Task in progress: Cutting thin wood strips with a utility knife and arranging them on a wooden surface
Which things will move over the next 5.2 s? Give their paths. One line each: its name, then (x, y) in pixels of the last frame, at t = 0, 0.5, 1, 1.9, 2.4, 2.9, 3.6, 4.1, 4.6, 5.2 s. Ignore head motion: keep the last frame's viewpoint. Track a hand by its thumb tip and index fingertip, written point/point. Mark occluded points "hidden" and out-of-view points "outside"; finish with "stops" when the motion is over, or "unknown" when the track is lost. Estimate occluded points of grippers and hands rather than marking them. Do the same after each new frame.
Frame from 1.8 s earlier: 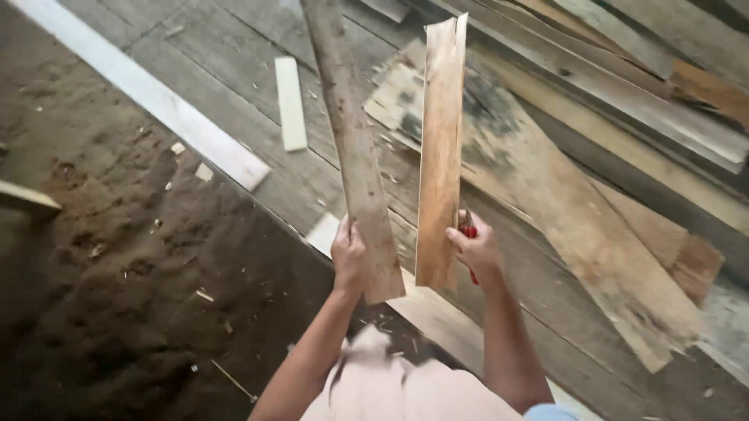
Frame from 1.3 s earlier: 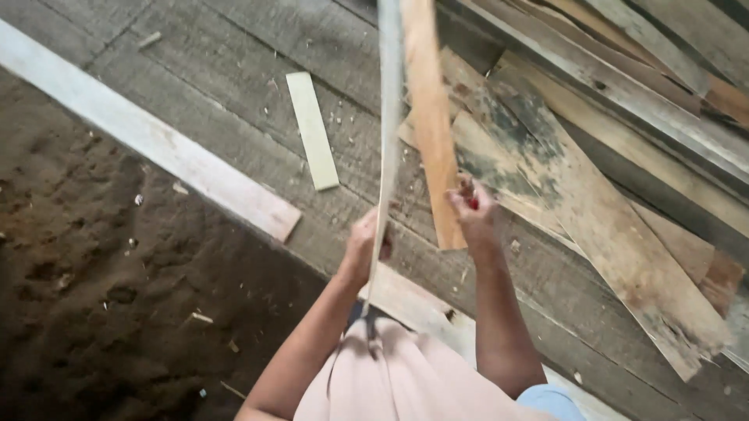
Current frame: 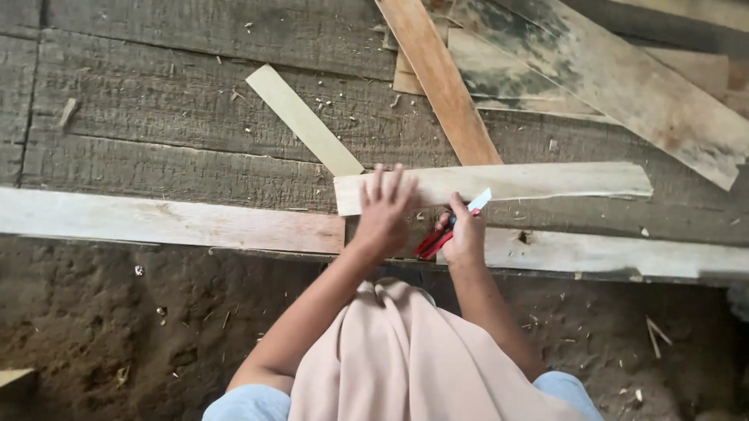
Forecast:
red utility knife: (449, 228) (461, 244) (458, 201) (361, 165) (445, 167) (437, 247) (466, 240) (461, 232) (457, 233) (467, 246)
long pale wood strip: (491, 184) (491, 201) (480, 206) stops
yellowish straightedge strip: (304, 122) (304, 122) (304, 122) (310, 120) (402, 109) (420, 184) stops
left hand: (396, 224)/(416, 179) (427, 224)/(428, 188) (423, 225)/(425, 191) (415, 219)/(419, 190) (399, 222)/(409, 179) (411, 226)/(424, 194) (415, 240)/(426, 202) (420, 235)/(430, 200) stops
right hand: (457, 187)/(458, 204) (460, 207)/(458, 220) (446, 203)/(444, 195) (344, 174)/(363, 156) (427, 169)/(436, 160) (425, 251)/(433, 238) (454, 249)/(459, 226) (451, 240)/(456, 219) (448, 239)/(454, 219) (459, 229)/(459, 215)

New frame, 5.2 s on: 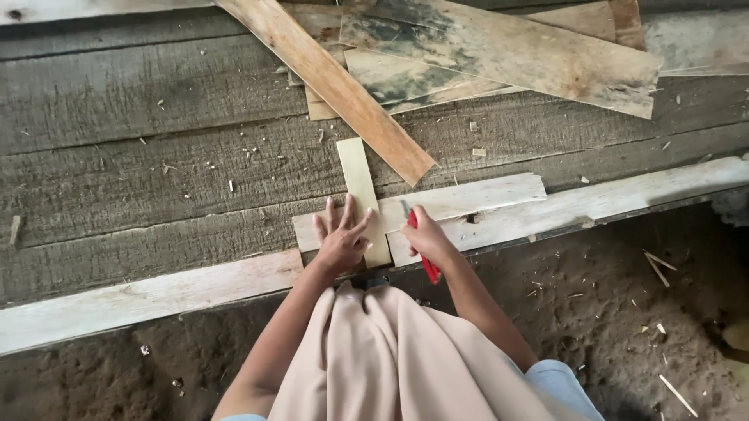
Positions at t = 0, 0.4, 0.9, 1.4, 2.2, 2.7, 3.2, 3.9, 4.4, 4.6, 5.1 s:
red utility knife: (420, 243) (416, 237) (402, 243) (418, 235) (383, 217) (384, 227) (385, 238) (387, 220) (394, 244) (398, 254) (386, 224)
right hand: (407, 229)/(406, 216) (400, 230)/(400, 219) (387, 243)/(390, 237) (403, 217)/(408, 209) (380, 222)/(390, 215) (381, 235)/(390, 220) (389, 254)/(395, 235) (389, 235)/(396, 220) (380, 221)/(387, 216) (380, 212)/(388, 214) (390, 240)/(393, 227)

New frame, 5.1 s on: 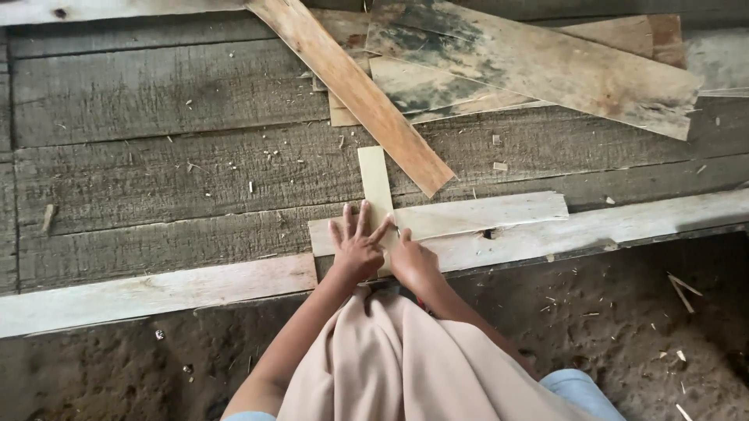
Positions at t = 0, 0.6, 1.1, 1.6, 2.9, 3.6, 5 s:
red utility knife: (400, 236) (415, 250) (428, 263) (424, 265) (431, 254) (398, 224) (412, 222)
long pale wood strip: (441, 219) (441, 219) (441, 219) (441, 219) (480, 197) (450, 211) (479, 213)
left hand: (377, 250)/(388, 218) (374, 247)/(383, 214) (374, 249)/(384, 216) (374, 247)/(384, 215) (374, 248)/(382, 215) (374, 246)/(384, 213) (374, 244)/(374, 203)
right hand: (405, 252)/(407, 239) (406, 267)/(408, 254) (425, 240)/(426, 240) (420, 238)/(432, 229) (429, 219)/(447, 222) (390, 222)/(403, 222) (403, 238)/(417, 221)

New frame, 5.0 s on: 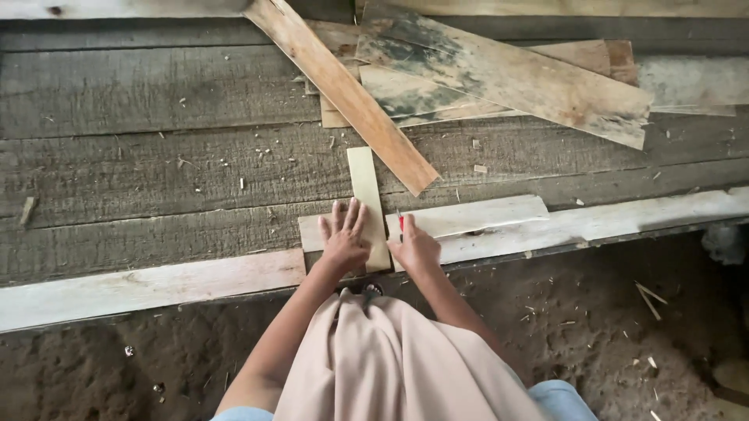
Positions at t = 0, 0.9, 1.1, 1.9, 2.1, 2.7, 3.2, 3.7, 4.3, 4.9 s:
red utility knife: (403, 226) (389, 215) (409, 197) (410, 211) (398, 226) (412, 227) (414, 227) (381, 214) (377, 207) (360, 223)
yellowish straightedge strip: (369, 208) (372, 212) (382, 175) (386, 158) (386, 158) (386, 158) (386, 158) (386, 158) (394, 156) (397, 162)
left hand: (365, 247)/(365, 207) (356, 256)/(358, 202) (355, 253)/(356, 202) (365, 250)/(359, 206) (367, 247)/(368, 212) (394, 257)/(382, 254) (395, 264)/(384, 249) (398, 270)/(390, 255) (344, 254)/(347, 241) (309, 251)/(307, 229)
right hand: (394, 241)/(407, 225) (373, 222)/(388, 214) (392, 200)/(399, 191) (415, 225)/(419, 208) (400, 241)/(404, 228) (415, 246)/(417, 225) (418, 249)/(420, 226) (386, 228)/(382, 212) (382, 217)/(378, 204) (365, 240)/(360, 214)

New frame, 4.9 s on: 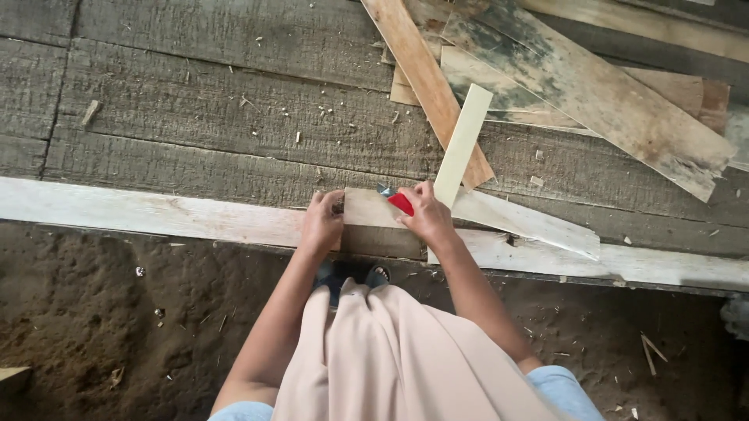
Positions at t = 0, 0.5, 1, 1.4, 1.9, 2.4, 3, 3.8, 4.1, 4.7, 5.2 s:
red utility knife: (399, 202) (424, 210) (422, 227) (417, 228) (431, 189) (388, 221) (391, 220) (409, 217) (416, 211) (415, 218) (417, 225)
short pale wood piece: (380, 208) (376, 190) (392, 195) (390, 205) (386, 235) (372, 233) (376, 235) (383, 231) stops
left hand: (341, 218)/(344, 195) (366, 213)/(356, 191) (373, 203)/(375, 199) (376, 218)/(389, 216) (367, 222)/(378, 213) (335, 229)/(338, 213) (340, 226)/(351, 214) (340, 231)/(349, 210) (345, 232)/(352, 212) (350, 237)/(361, 209) (359, 238)/(369, 216)
right hand: (400, 221)/(401, 192) (405, 198)/(413, 194) (403, 214)/(412, 218) (397, 207)/(400, 213) (422, 199)/(429, 184) (390, 243)/(391, 216) (396, 236)/(393, 215) (414, 236)/(415, 214) (422, 228)/(416, 209) (423, 237)/(417, 211) (423, 243)/(414, 214)

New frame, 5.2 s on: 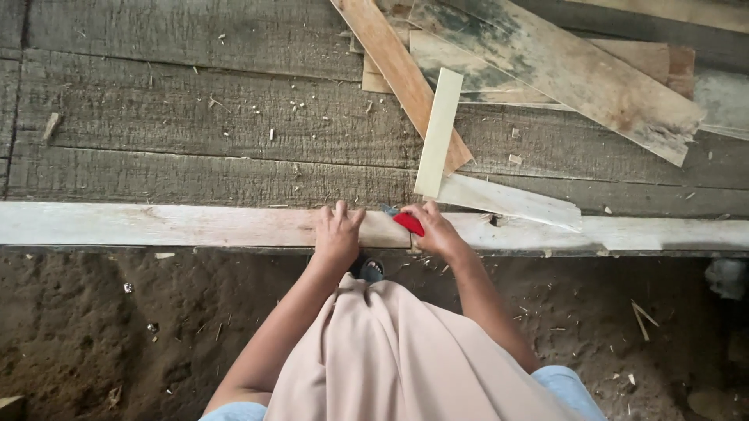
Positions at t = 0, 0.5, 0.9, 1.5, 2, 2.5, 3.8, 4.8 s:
red utility knife: (407, 222) (409, 222) (408, 226) (431, 196) (437, 187) (438, 173) (510, 187) (494, 174)
orange-brown wood strip: (397, 70) (397, 70) (397, 70) (397, 70) (397, 70) (397, 70) (346, 101) (346, 101)
long pale wood strip: (509, 202) (509, 202) (509, 202) (509, 202) (509, 202) (509, 202) (505, 134) (498, 128)
yellowish straightedge strip: (439, 133) (439, 133) (439, 133) (456, 144) (442, 134) (363, 173) (375, 157) (375, 157)
short pale wood piece: (372, 229) (373, 232) (374, 236) (378, 246) (382, 262) stops
left hand: (351, 238)/(359, 216) (368, 226)/(368, 220) (369, 225)/(367, 223) (374, 245)/(368, 241) (378, 248)/(376, 250) (399, 214)/(393, 209) (395, 159)/(389, 153) (409, 183)/(415, 173)
right hand: (415, 240)/(404, 211) (408, 243)/(415, 215) (407, 246)/(414, 221) (427, 211)/(438, 194) (431, 191)/(456, 169) (436, 186)/(462, 144) (500, 161)/(505, 172) (486, 154)/(493, 158)

